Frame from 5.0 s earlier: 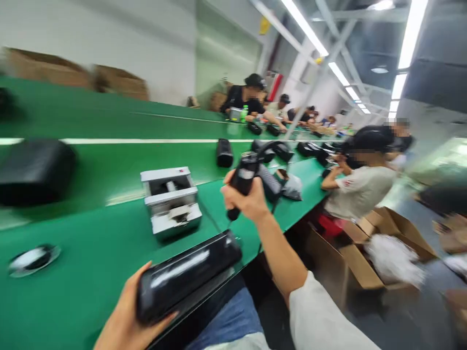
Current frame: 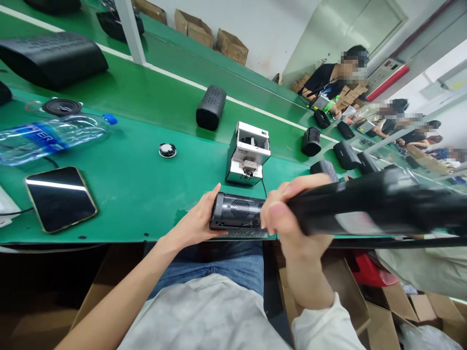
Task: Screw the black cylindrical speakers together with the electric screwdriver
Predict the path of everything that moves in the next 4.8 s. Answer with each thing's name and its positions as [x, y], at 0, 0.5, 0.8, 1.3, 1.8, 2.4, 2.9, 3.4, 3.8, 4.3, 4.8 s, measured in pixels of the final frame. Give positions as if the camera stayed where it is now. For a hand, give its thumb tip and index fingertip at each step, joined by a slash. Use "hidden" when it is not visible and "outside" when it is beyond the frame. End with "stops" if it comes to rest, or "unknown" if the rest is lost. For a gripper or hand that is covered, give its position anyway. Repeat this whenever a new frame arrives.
black electric screwdriver: [343, 207] [312, 211] [320, 191] [318, 125] [371, 151] [377, 222] [300, 218] [369, 192] [332, 114] [312, 109] [445, 188]
right hand: [267, 205]/[285, 200] [268, 204]/[282, 208] [286, 204]/[294, 193] [291, 116]/[300, 118] [339, 144]/[358, 137] [340, 206]/[368, 204] [262, 212]/[280, 212] [321, 210]/[319, 179] [301, 103]/[306, 113] [287, 103]/[293, 108] [396, 167]/[425, 166]

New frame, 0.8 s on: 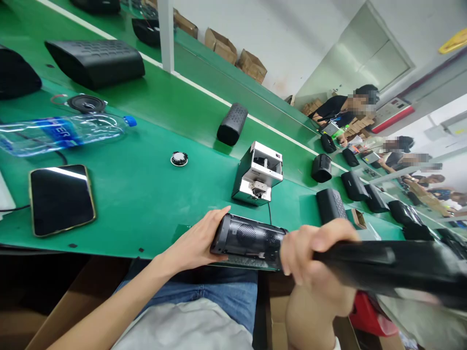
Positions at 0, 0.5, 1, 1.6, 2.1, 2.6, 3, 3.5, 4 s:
black electric screwdriver: [369, 265] [350, 170] [419, 219] [432, 314] [313, 260] [410, 261] [367, 162] [342, 150] outside
right hand: [319, 265]/[332, 256] [321, 155]/[330, 159] [377, 200]/[402, 198] [378, 275]/[415, 282] [276, 251]/[291, 249] [359, 279]/[351, 233] [335, 146]/[338, 155] [317, 140]/[322, 145] [446, 242]/outside

